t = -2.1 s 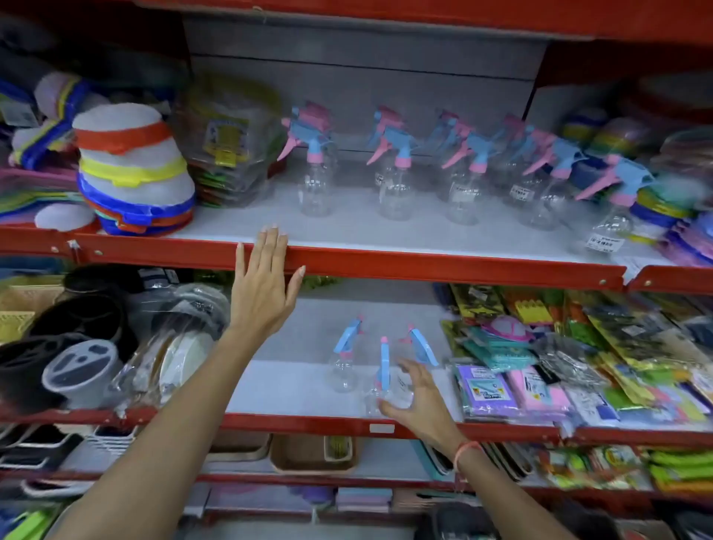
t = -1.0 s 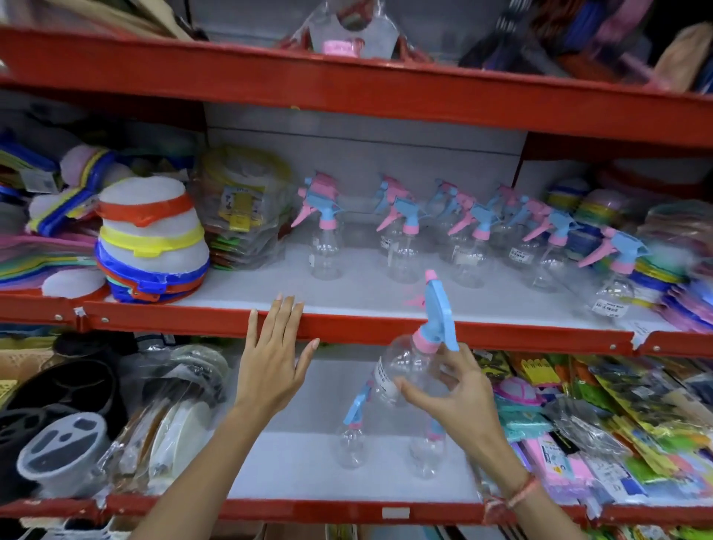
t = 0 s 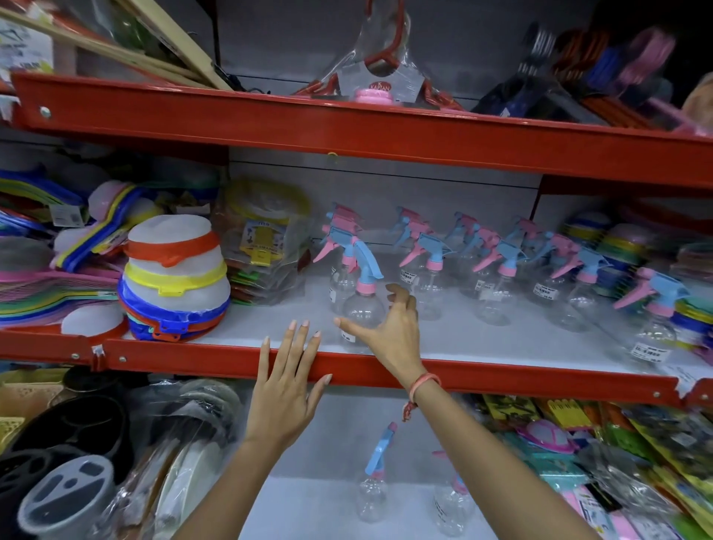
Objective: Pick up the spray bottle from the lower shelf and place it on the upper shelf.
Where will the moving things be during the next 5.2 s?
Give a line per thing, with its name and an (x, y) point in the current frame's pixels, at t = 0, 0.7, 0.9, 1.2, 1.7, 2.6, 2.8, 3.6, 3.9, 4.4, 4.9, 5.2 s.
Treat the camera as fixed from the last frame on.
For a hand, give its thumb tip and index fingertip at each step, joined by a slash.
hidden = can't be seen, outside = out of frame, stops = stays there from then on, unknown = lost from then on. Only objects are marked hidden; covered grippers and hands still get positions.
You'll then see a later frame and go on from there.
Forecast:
clear spray bottle with blue and pink trigger: (373, 482) (373, 482) (373, 482) (373, 482) (377, 476) (486, 362) (483, 314) (449, 306) (452, 307) stops
left hand: (326, 375)/(314, 332) (326, 375)/(313, 334) (326, 374)/(313, 332) (327, 373)/(313, 331) (326, 369)/(315, 330) (365, 367)/(345, 324) (382, 366)/(357, 326) (379, 373)/(356, 332) (378, 373)/(355, 332) (378, 371)/(355, 330) (417, 378)/(398, 334) (415, 378)/(399, 334)
right hand: (337, 319)/(384, 289) (358, 323)/(373, 282) (381, 334)/(396, 304) (395, 456)/(401, 425) (352, 496)/(382, 465) (455, 399)/(483, 354) (456, 336)/(482, 303) (418, 318)/(460, 303) (441, 327)/(450, 298) (456, 335)/(464, 289) (476, 451)/(498, 414) (448, 517)/(466, 476)

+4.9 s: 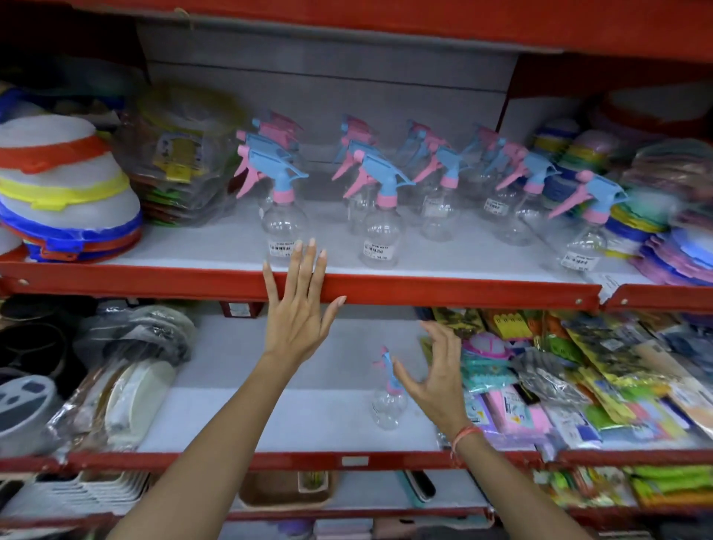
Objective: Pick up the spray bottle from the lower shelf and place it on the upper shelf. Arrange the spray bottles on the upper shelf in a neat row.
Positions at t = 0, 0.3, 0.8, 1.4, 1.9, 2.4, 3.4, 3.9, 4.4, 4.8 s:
clear spray bottle with blue and pink trigger: (283, 213) (283, 213) (283, 213) (283, 213) (283, 213) (283, 213) (284, 217) (264, 219) stops
clear spray bottle with blue and pink trigger: (390, 396) (393, 394) (408, 385) (484, 224) (465, 224) (473, 224) (481, 222) stops
left hand: (340, 293)/(319, 250) (339, 293)/(322, 250) (339, 293)/(322, 251) (339, 294)/(320, 252) (339, 294)/(320, 251) (341, 294)/(320, 251) (247, 216)/(253, 209) (225, 215)/(252, 218) (207, 215)/(231, 209) (329, 191)/(344, 214)
right hand: (397, 358)/(421, 325) (378, 415)/(401, 382) (389, 408)/(411, 376) (455, 250)/(486, 216) (442, 244)/(477, 211) (456, 240)/(476, 214) (299, 216)/(309, 229) (270, 216)/(274, 224) (323, 217)/(312, 221) (425, 212)/(402, 235)

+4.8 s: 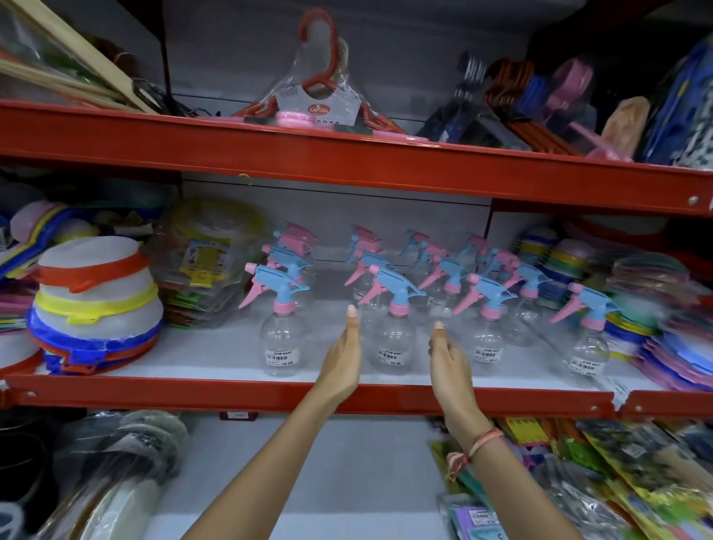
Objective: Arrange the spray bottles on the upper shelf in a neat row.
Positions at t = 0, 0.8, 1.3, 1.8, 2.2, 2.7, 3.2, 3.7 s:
clear spray bottle with blue and pink trigger: (589, 337) (589, 337) (589, 337) (589, 337) (589, 337) (589, 337) (577, 338) (566, 336)
left hand: (352, 306)/(359, 319) (361, 309)/(363, 325) (404, 333)/(426, 345) (482, 319)/(482, 352) (479, 322)/(471, 354) (537, 325)/(545, 347) (572, 315)/(543, 341) (569, 315)/(541, 344)
right hand: (438, 322)/(416, 343) (416, 322)/(402, 354) (529, 339)/(499, 347) (519, 331)/(500, 360) (512, 330)/(507, 375) (632, 345)/(613, 336) (630, 334)/(590, 358) (618, 332)/(574, 352)

